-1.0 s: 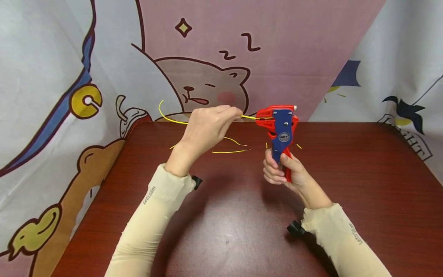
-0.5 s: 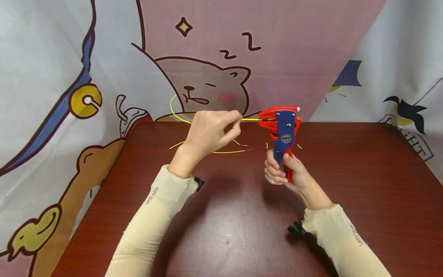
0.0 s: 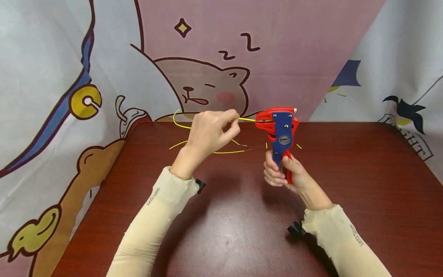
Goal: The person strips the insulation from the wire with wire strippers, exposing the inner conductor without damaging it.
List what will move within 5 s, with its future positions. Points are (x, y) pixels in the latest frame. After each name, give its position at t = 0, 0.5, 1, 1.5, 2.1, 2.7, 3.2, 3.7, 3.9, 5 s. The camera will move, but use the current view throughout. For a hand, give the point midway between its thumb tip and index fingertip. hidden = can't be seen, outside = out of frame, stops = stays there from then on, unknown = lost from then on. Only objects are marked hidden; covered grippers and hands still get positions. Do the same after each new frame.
long yellow wire: (206, 125) (206, 124) (206, 125) (206, 126) (206, 128) (207, 129) (207, 129) (212, 133) (212, 131) (210, 129)
left hand: (238, 123) (235, 124) (234, 124) (232, 125) (232, 126) (232, 128) (235, 127) (247, 126) (244, 127) (237, 127)

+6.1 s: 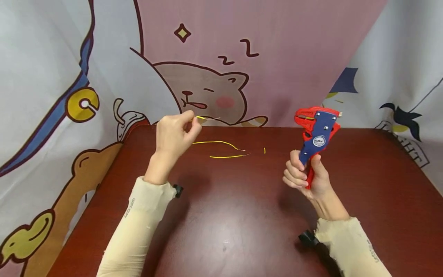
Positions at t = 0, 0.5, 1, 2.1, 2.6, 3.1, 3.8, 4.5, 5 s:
red and blue wire stripper: (318, 138) (318, 138) (313, 139) (308, 142) (308, 141) (306, 137) (301, 134) (310, 132) (321, 132)
long yellow wire: (179, 128) (182, 121) (182, 117) (190, 144) (192, 144) stops
left hand: (194, 124) (201, 117) (207, 107) (230, 136) (222, 132) (215, 127) (210, 128) stops
right hand: (313, 166) (316, 165) (311, 166) (308, 168) (307, 167) (306, 161) (294, 151) (298, 149) (309, 146)

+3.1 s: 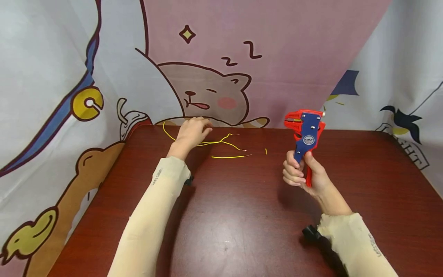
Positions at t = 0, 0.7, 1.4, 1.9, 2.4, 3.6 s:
red and blue wire stripper: (308, 138) (303, 135) (312, 133) (323, 133) (331, 135) hidden
right hand: (308, 161) (296, 152) (300, 149) (310, 147) (322, 147) unknown

